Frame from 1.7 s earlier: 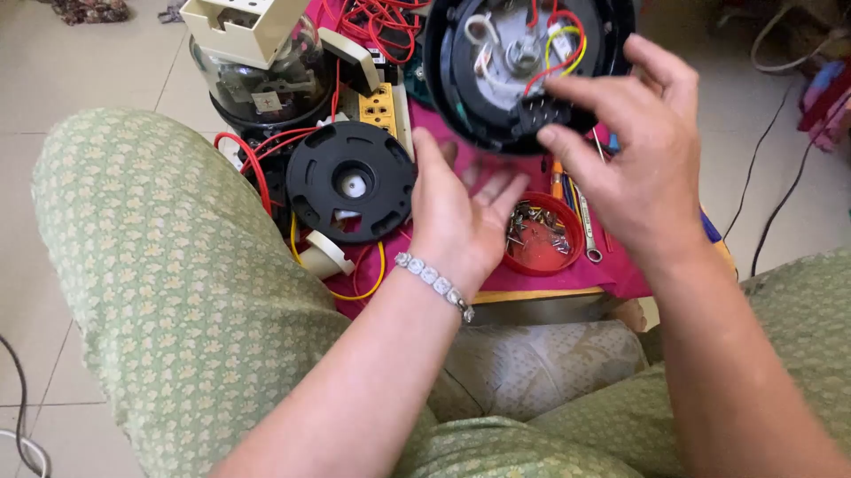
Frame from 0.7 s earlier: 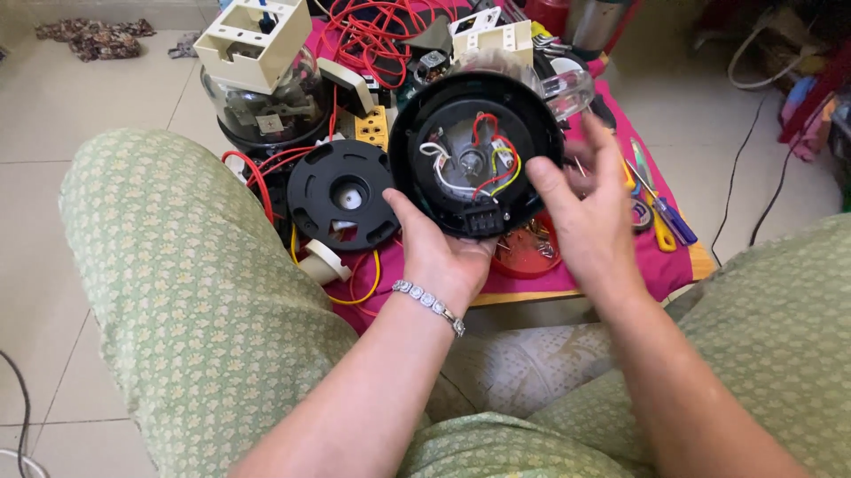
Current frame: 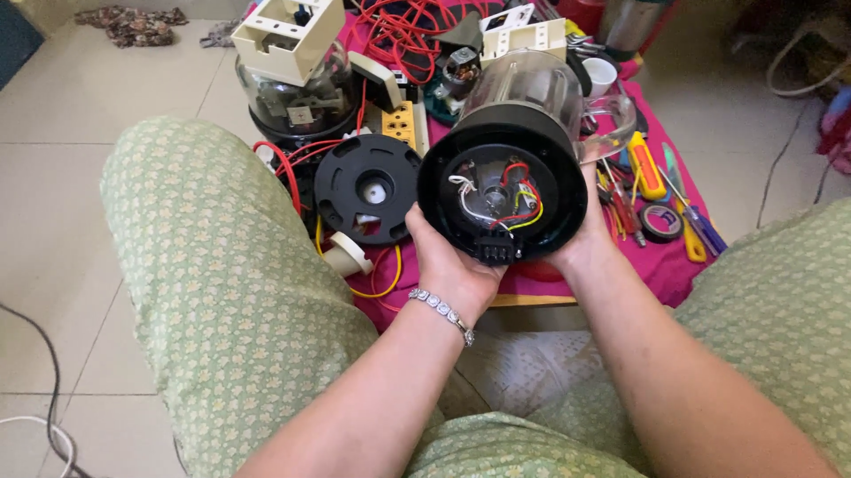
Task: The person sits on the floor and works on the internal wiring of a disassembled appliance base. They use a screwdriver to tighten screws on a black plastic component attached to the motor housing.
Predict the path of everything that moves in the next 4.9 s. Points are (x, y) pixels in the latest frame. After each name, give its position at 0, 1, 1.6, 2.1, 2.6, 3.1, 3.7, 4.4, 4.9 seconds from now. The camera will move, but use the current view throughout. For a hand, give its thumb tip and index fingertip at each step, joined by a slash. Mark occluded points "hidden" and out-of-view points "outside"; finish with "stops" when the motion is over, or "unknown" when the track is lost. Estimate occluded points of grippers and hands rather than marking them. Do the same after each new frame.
glass blender jar with open black base and wiring: (512, 162) (538, 122) (516, 154) (514, 133) (543, 86) (536, 74) (546, 80) stops
left hand: (413, 181)/(464, 184) (442, 217)/(457, 218) (422, 175)/(450, 187) (436, 169)/(458, 186) (486, 139)/(485, 160) (471, 127)/(479, 155) (478, 115)/(510, 146) (477, 104)/(509, 145) (468, 115)/(497, 146)
right hand: (585, 135)/(524, 151) (628, 124)/(574, 113) (603, 138)/(543, 129) (600, 123)/(530, 121) (617, 94)/(529, 100) (530, 168)/(516, 169) (532, 167)/(526, 169) (508, 184)/(511, 186) (515, 189)/(515, 188)

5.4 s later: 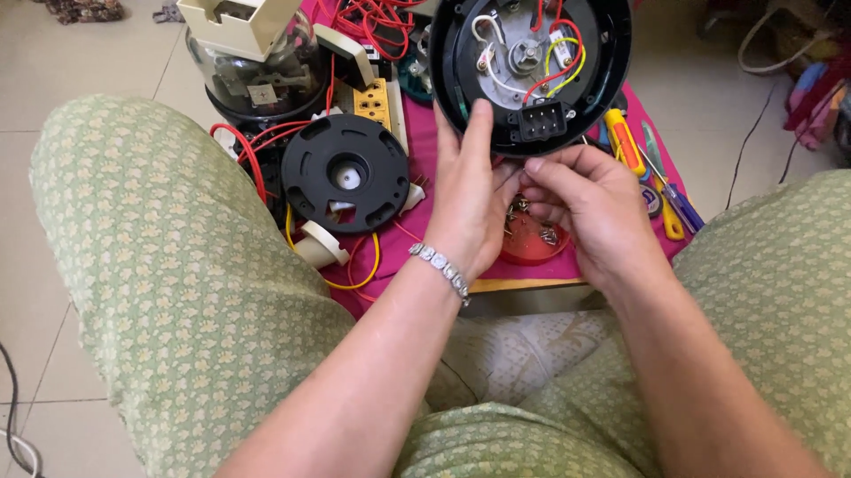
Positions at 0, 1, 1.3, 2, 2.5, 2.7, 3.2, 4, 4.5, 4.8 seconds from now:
glass blender jar with open black base and wiring: (529, 64) (528, 62) (528, 62) (529, 64) (529, 57) (530, 58) (530, 53) (528, 53) (525, 56) (512, 55)
small silver screw: hidden hidden hidden (547, 167) (527, 131) (523, 123) hidden hidden (580, 80) (566, 75)
left hand: (488, 84)/(435, 83) (551, 137)/(436, 96) (550, 132)/(436, 97) (537, 141)/(451, 91) (534, 152)/(448, 103) (532, 145)/(449, 101) (526, 155)/(443, 106) (535, 132)/(447, 97) (528, 134)/(450, 96) (520, 130)/(411, 80)
right hand: (531, 162)/(537, 165) (530, 163)/(536, 169) (529, 161)/(537, 167) (557, 179)/(561, 164) (535, 148)/(538, 139) (531, 138)/(540, 127) (526, 132)/(529, 129) (594, 90)/(601, 88) (602, 97)/(594, 85) (588, 90)/(586, 77)

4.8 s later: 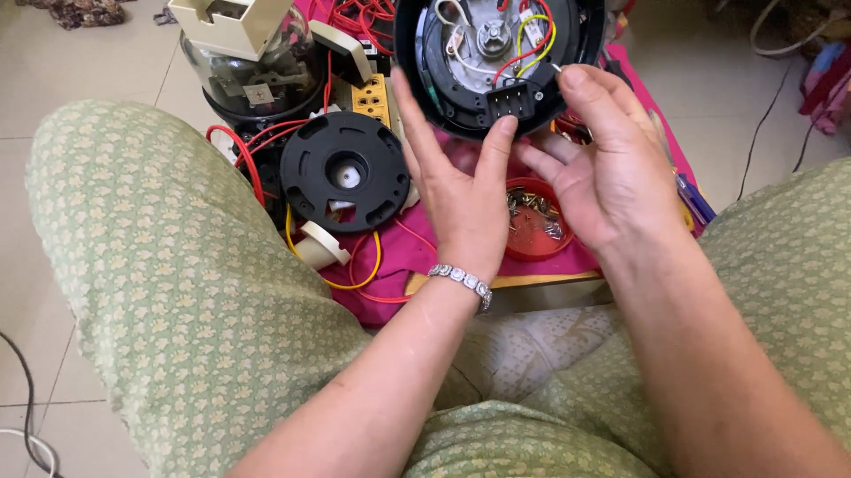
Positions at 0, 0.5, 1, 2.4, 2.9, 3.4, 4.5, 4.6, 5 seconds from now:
glass blender jar with open black base and wiring: (500, 50) (507, 55) (504, 56) (509, 51) (509, 56) (508, 58) (516, 50) stops
small silver screw: (556, 69) (541, 86) (516, 75) (513, 72) hidden hidden (462, 64) (461, 64) (457, 100)
left hand: (511, 127)/(398, 78) (538, 110)/(536, 72) (510, 91)/(510, 76) (509, 89)/(507, 71) (507, 95)/(502, 80) (501, 94)/(498, 79) (455, 82)/(456, 70) (456, 83)/(458, 70) (458, 114)/(451, 104)
right hand: (579, 84)/(577, 71) (563, 94)/(557, 90) (559, 124)/(568, 113) (540, 133)/(546, 103) (545, 121)/(544, 103) (538, 118)/(539, 100) (547, 117)/(547, 96) stops

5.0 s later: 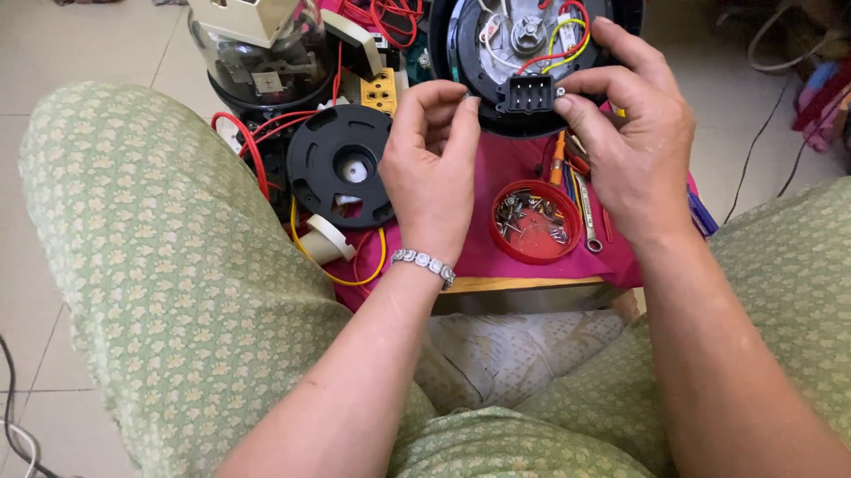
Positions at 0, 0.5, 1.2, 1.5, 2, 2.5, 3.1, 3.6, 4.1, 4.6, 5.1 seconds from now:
small silver screw: (471, 93) (477, 106) (496, 110) (499, 108) (499, 103) stops
left hand: (471, 107)/(464, 97) (473, 121)/(471, 107) (484, 124)/(487, 111) (489, 122)/(491, 107) (489, 117)/(492, 104) (488, 114)/(492, 104) (491, 114)/(493, 107) (488, 111)/(491, 104) stops
right hand: (564, 110)/(564, 92) (560, 105)/(560, 81) (566, 99)/(564, 79) (566, 100)/(565, 78) (569, 98)/(565, 73) (567, 95)/(568, 70) (565, 96)/(562, 72) (558, 105)/(561, 76) (544, 103)/(555, 75) stops

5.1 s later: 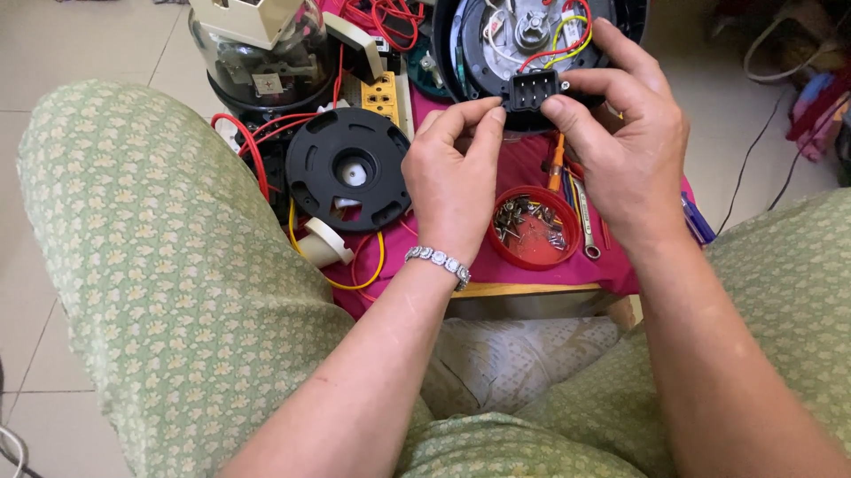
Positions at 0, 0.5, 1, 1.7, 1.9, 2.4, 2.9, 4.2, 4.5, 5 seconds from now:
small silver screw: (504, 105) (502, 103) (502, 104) (481, 97) (500, 101) (504, 99) (505, 105) (502, 97) hidden hidden
left hand: (495, 117)/(496, 107) (493, 116)/(496, 109) (493, 117)/(496, 110) (473, 113)/(476, 97) (493, 117)/(489, 102) (496, 112)/(494, 100) (496, 117)/(498, 100) (495, 112)/(495, 101) (491, 113)/(496, 93) (495, 109)/(489, 104)

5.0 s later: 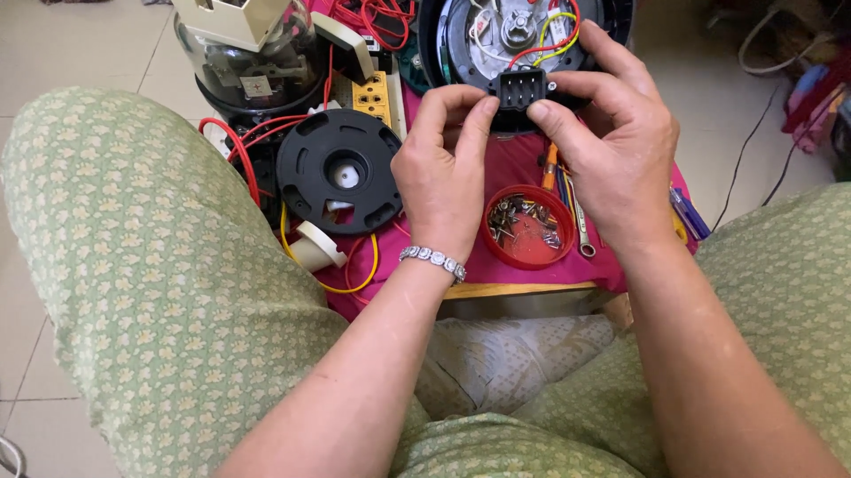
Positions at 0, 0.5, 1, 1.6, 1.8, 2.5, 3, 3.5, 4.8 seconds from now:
glass blender jar with open black base and wiring: (524, 42) (524, 45) (523, 47) (525, 40) (524, 37) (526, 40) (530, 47) (524, 48) (524, 67)
left hand: (489, 108)/(482, 102) (491, 109)/(487, 103) (487, 113)/(487, 101) (485, 113)/(486, 95) (492, 111)/(484, 103) (447, 103)/(429, 104) (523, 112)/(493, 79) (522, 109)/(489, 89) (521, 148)/(472, 82)
right hand: (541, 113)/(550, 84) (541, 113)/(550, 85) (540, 114)/(549, 88) (541, 113)/(551, 84) (541, 111)/(549, 83) (541, 114)/(550, 86) (548, 123)/(557, 95) (559, 136)/(575, 74) (610, 99)/(586, 73)

